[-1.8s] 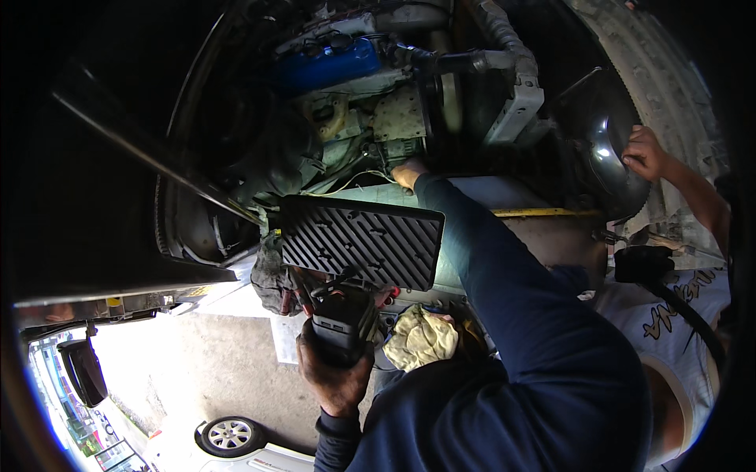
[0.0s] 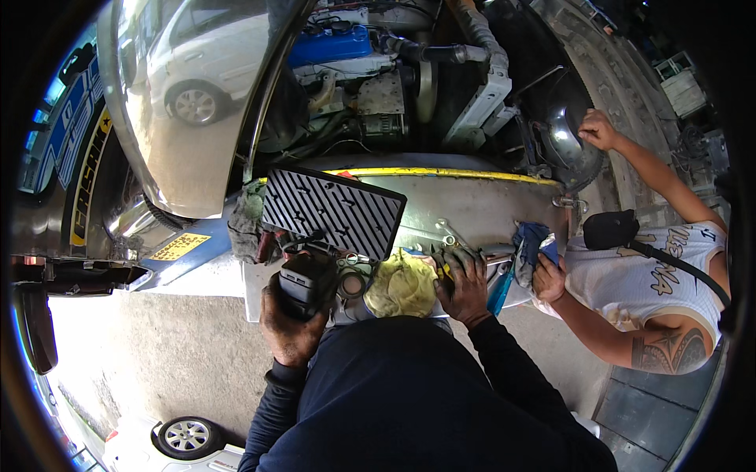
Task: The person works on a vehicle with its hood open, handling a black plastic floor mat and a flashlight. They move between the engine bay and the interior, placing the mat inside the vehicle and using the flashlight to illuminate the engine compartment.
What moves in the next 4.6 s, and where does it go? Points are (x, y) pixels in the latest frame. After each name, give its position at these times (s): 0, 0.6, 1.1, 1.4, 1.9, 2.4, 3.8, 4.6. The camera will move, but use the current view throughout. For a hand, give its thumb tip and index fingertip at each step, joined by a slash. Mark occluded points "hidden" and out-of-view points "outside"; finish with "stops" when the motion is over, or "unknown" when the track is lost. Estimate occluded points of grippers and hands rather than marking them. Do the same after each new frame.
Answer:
black finned LED work light with battery pack: (328, 231) (333, 228) (335, 229) (335, 230) (335, 230) (329, 230) (354, 218) (347, 230)
left hand: (328, 299)/(285, 272) (331, 296)/(289, 271) (331, 296)/(291, 270) (331, 295)/(293, 271) (334, 296)/(295, 271) (333, 299)/(288, 271) (347, 300)/(300, 266) (342, 308)/(300, 281)
right hand: (436, 281)/(448, 254) (435, 278)/(446, 250) (435, 278)/(446, 249) (435, 278)/(447, 249) (434, 278)/(446, 249) (431, 276)/(444, 247) (463, 262)/(474, 237) (439, 205)/(446, 181)

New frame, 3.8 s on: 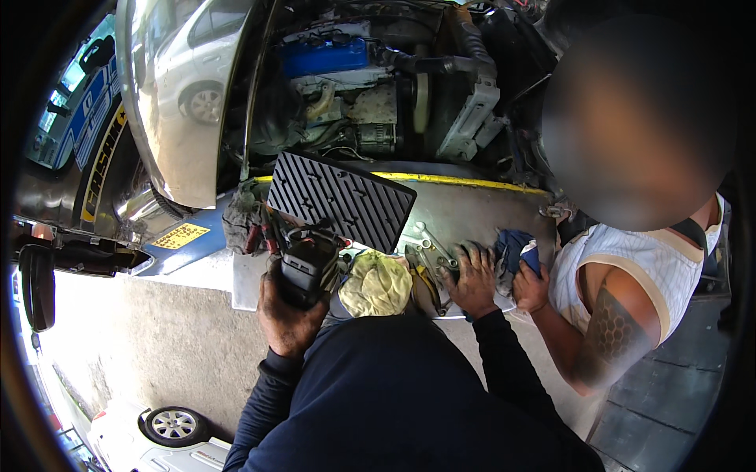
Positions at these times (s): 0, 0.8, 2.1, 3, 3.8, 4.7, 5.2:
right hand: (443, 270)/(456, 247) (420, 213)/(428, 191) (358, 160)/(364, 160) (406, 195)/(410, 180) (486, 267)/(509, 247) stops

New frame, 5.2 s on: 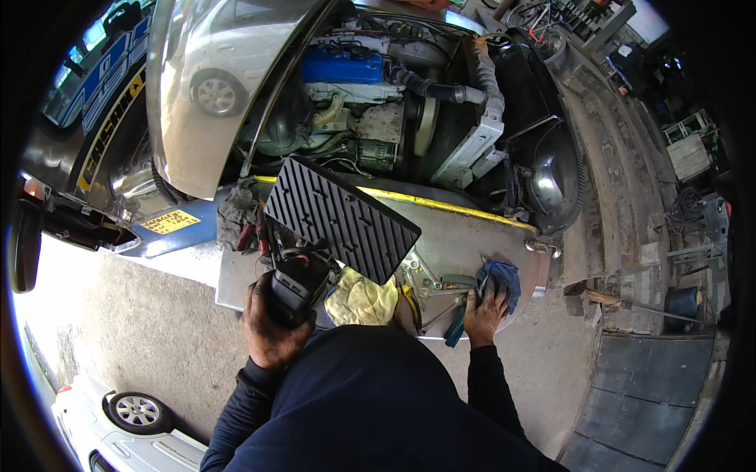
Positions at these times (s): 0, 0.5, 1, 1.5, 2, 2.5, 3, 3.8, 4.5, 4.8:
black finned LED work light with battery pack: (331, 237) (332, 238) (334, 239) (334, 239) (333, 238) (333, 241) (334, 240) (334, 241) (323, 244) (295, 277)
left hand: (306, 313)/(271, 269) (307, 313)/(274, 271) (308, 314)/(274, 272) (308, 315)/(273, 271) (306, 315)/(273, 272) (307, 316)/(273, 272) (308, 316)/(273, 272) (308, 316)/(274, 273) (313, 316)/(275, 282) (300, 354)/(253, 321)

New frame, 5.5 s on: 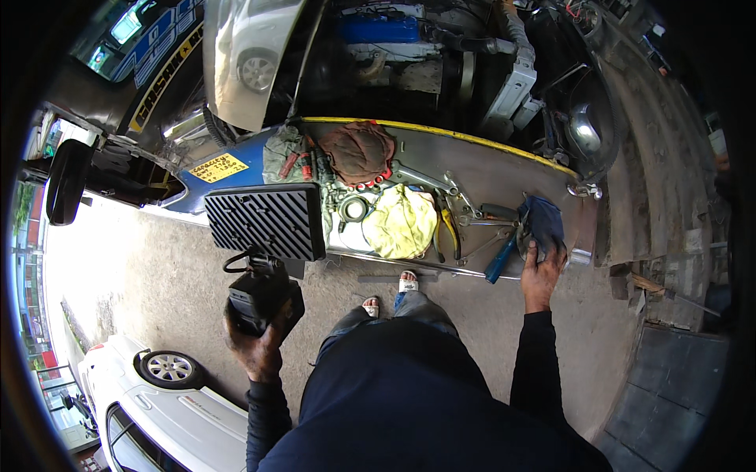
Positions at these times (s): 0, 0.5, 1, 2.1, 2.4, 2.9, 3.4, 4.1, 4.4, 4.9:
black finned LED work light with battery pack: (266, 240) (253, 289) (252, 275) (426, 200) (403, 141) (381, 131) stops
left hand: (279, 314)/(245, 289) (265, 349)/(237, 328) (262, 339)/(232, 313) (385, 273)/(358, 224) (365, 211)/(341, 165) (329, 181)/(319, 138) (342, 179)/(326, 140) stops
right hand: (529, 243)/(548, 237) (458, 291)/(475, 277) (439, 313)/(451, 300) (482, 331)/(487, 325) (484, 356)/(484, 360) (476, 336)/(474, 340) (483, 327)/(481, 333) (482, 327)/(481, 330) stops

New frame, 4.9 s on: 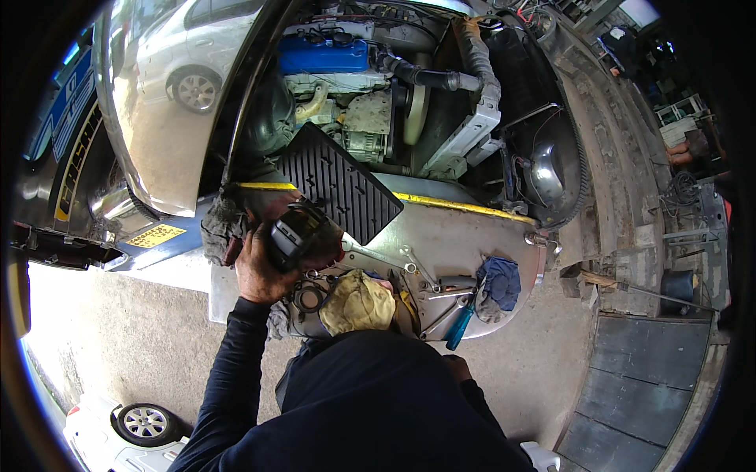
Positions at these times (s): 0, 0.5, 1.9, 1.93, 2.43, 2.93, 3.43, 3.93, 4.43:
black finned LED work light with battery pack: (330, 197) (329, 198) (321, 201) (321, 201) (313, 202) (313, 193) (313, 192) (305, 195) (304, 197)

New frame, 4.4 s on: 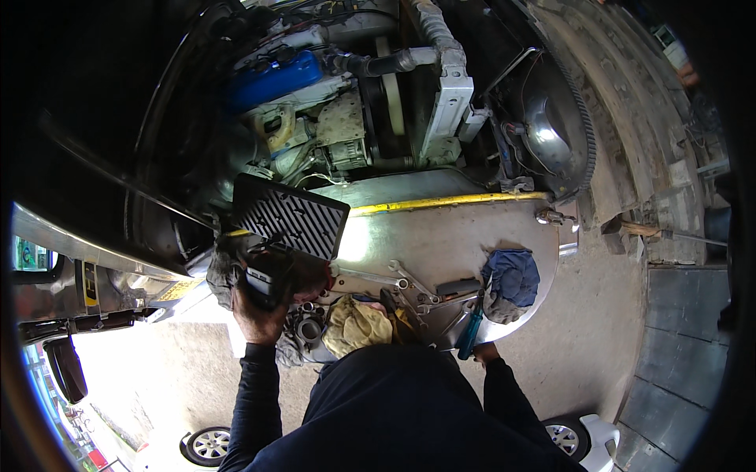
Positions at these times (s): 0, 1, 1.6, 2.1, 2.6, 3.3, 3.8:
black finned LED work light with battery pack: (286, 232) (288, 231) (292, 227) (292, 226) (290, 226) (317, 150) (380, 83)
left hand: (287, 288)/(248, 268) (287, 288)/(249, 266) (291, 290)/(250, 266) (290, 292)/(251, 266) (292, 286)/(252, 265) (294, 232)/(256, 194) (343, 153)/(316, 110)
right hand: (466, 351)/(468, 350) (472, 340)/(470, 346) (477, 339)/(477, 347) (476, 342)/(476, 346) (475, 343)/(474, 346) (453, 355)/(451, 357) (465, 343)/(461, 346)

